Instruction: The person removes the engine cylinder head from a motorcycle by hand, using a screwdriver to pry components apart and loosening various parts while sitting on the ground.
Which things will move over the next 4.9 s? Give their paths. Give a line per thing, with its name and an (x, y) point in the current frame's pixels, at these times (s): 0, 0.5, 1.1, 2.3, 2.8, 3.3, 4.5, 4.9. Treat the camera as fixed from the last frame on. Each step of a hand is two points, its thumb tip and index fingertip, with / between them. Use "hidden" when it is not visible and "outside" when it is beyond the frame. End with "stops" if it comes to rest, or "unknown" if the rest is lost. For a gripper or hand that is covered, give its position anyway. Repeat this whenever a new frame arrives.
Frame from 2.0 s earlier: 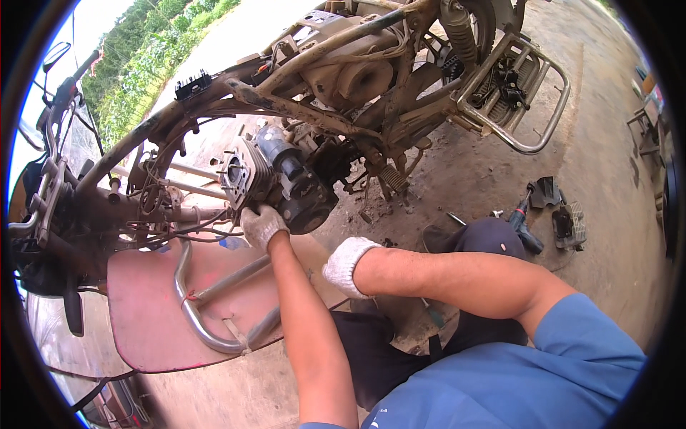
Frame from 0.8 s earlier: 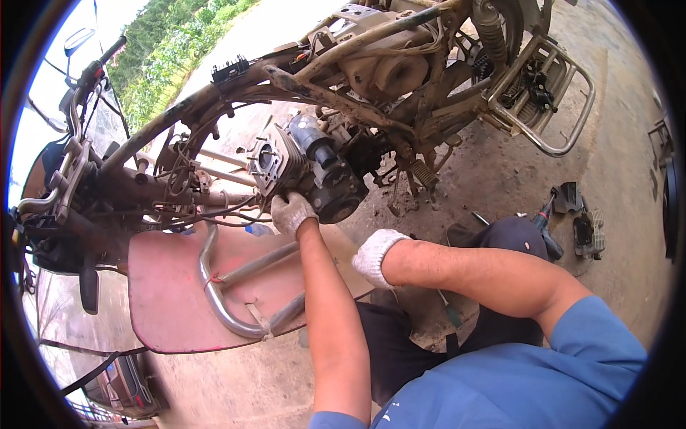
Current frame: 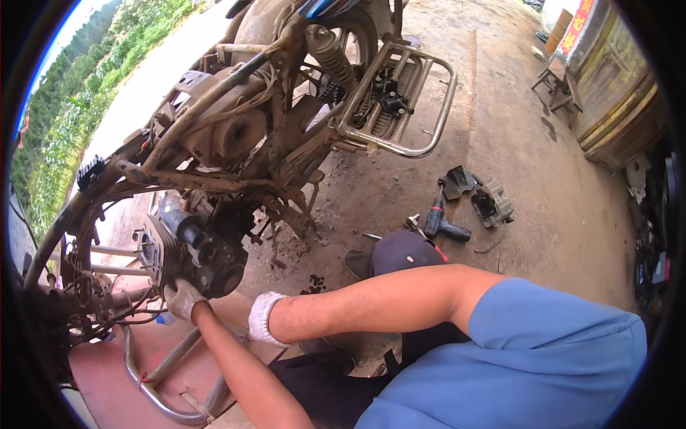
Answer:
right hand: (281, 333)/(269, 332) (281, 338)/(268, 337) (282, 337)/(267, 336) (276, 336)/(263, 333) (278, 335)/(264, 332) (287, 331)/(280, 330) (295, 328)/(289, 326) (292, 327)/(288, 325)

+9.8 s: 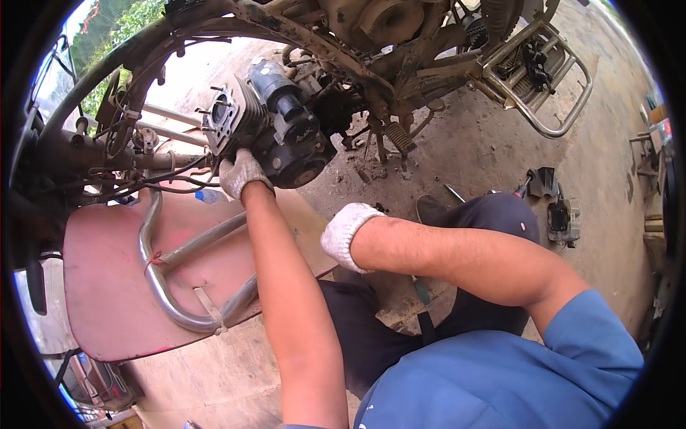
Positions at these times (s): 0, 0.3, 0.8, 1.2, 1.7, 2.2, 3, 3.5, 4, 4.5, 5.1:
left hand: (242, 146)/(234, 149) (239, 144)/(233, 147) (240, 145)/(240, 152) (247, 147)/(243, 152) (254, 141)/(254, 147) (259, 136)/(257, 141) (257, 139)/(258, 146) (252, 140)/(254, 146) (252, 145)/(250, 152) (249, 143)/(245, 149) (247, 146)/(244, 157)
right hand: (354, 252)/(348, 247) (353, 253)/(346, 248) (354, 250)/(348, 245) (356, 245)/(353, 240) (362, 232)/(363, 223) (374, 224)/(375, 215) (423, 243)/(424, 240) (349, 221)/(343, 204) (316, 232)/(316, 218) (314, 222)/(319, 211) (313, 218)/(318, 208)

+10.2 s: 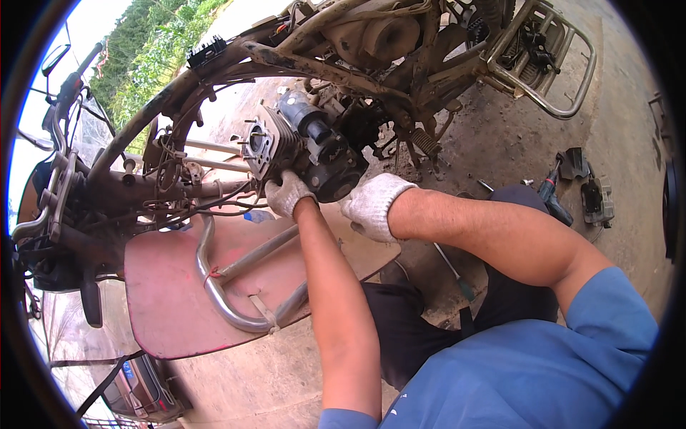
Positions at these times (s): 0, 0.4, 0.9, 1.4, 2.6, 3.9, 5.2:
left hand: (283, 171)/(277, 176) (285, 171)/(279, 177) (286, 170)/(281, 174) (286, 169)/(284, 169) (287, 170)/(284, 177) (275, 154)/(277, 160) (249, 174)/(253, 172)
right hand: (361, 224)/(365, 215) (363, 222)/(363, 214) (363, 220)/(363, 211) (362, 224)/(364, 213) (361, 222)/(364, 211) (364, 189)/(366, 176) (523, 239)/(524, 234)

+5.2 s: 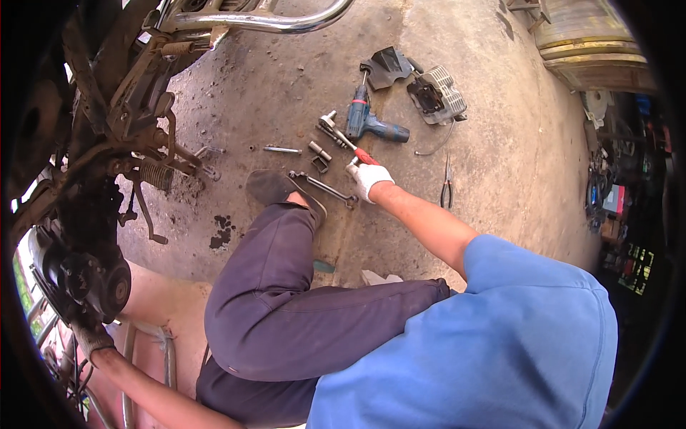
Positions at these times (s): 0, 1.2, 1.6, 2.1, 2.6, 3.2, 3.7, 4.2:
long chrome socket: (319, 150) (319, 150) (120, 208) (85, 262) (72, 289) (144, 201) (252, 140) (264, 115)
left hand: (74, 305)/(76, 297) (72, 301)/(75, 290) (84, 327)/(84, 321) (69, 348)/(67, 339) (70, 328)/(71, 323) (63, 289)/(56, 262) (84, 318)/(82, 301) (89, 314)/(85, 298)
right hand: (354, 179)/(353, 171) (345, 146)/(348, 140) (82, 260)/(84, 253) (47, 296)/(49, 292) (39, 277)/(39, 261) (130, 193)/(124, 179) (304, 143)/(298, 130) (272, 122)/(265, 114)

